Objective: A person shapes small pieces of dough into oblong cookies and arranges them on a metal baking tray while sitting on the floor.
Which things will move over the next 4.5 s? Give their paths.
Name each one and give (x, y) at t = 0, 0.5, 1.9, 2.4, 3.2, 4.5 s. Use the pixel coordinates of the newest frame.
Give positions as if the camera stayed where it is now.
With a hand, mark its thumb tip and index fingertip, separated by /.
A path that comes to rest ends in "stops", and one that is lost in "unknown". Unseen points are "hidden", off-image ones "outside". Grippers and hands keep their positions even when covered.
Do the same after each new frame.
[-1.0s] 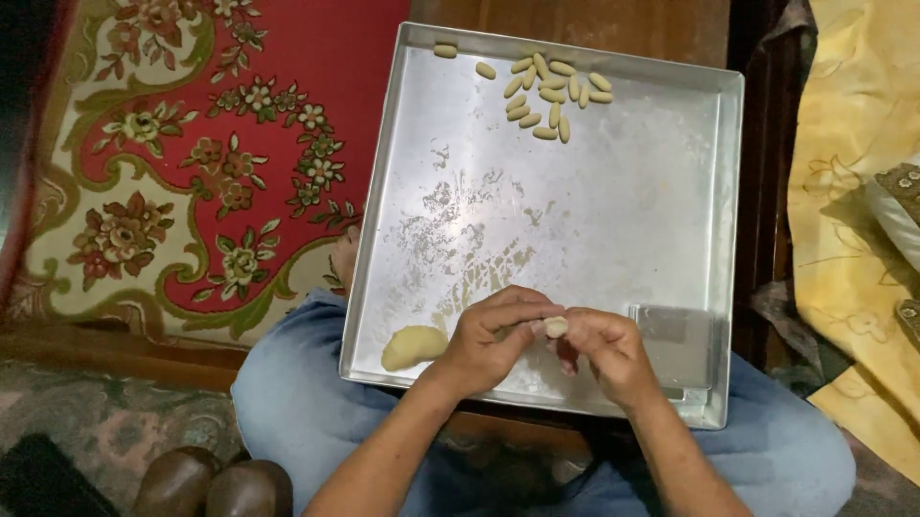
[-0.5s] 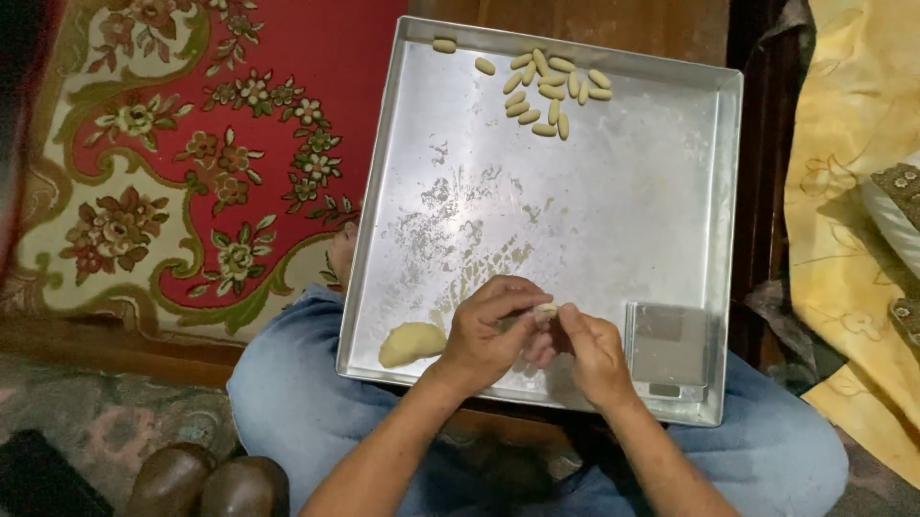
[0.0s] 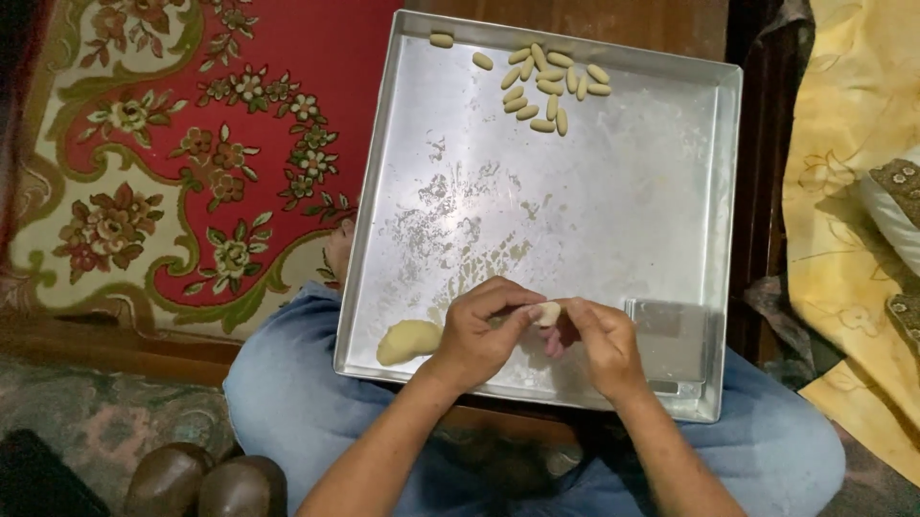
left hand: (533, 310)/(541, 300) (532, 310)/(543, 299) (531, 308)/(534, 297) (534, 310)/(541, 296) (540, 310)/(546, 303) (547, 340)/(549, 315)
right hand: (572, 296)/(545, 329) (559, 305)/(547, 356) (549, 311)/(540, 330) (548, 310)/(541, 319) (562, 304)/(561, 297) (551, 321)/(554, 334)

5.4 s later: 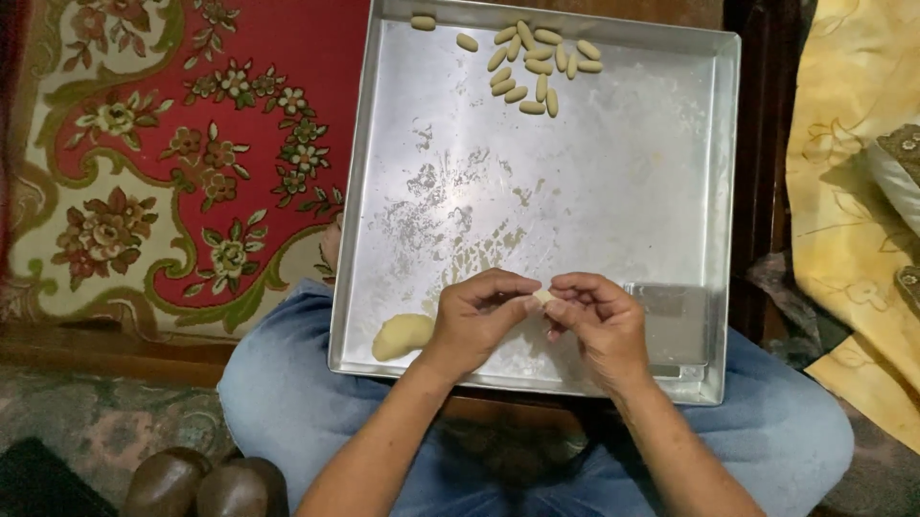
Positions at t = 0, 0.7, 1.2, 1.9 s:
right hand: (550, 303)/(556, 284) (547, 302)/(538, 300) (556, 293)/(536, 297) (551, 301)/(552, 291)

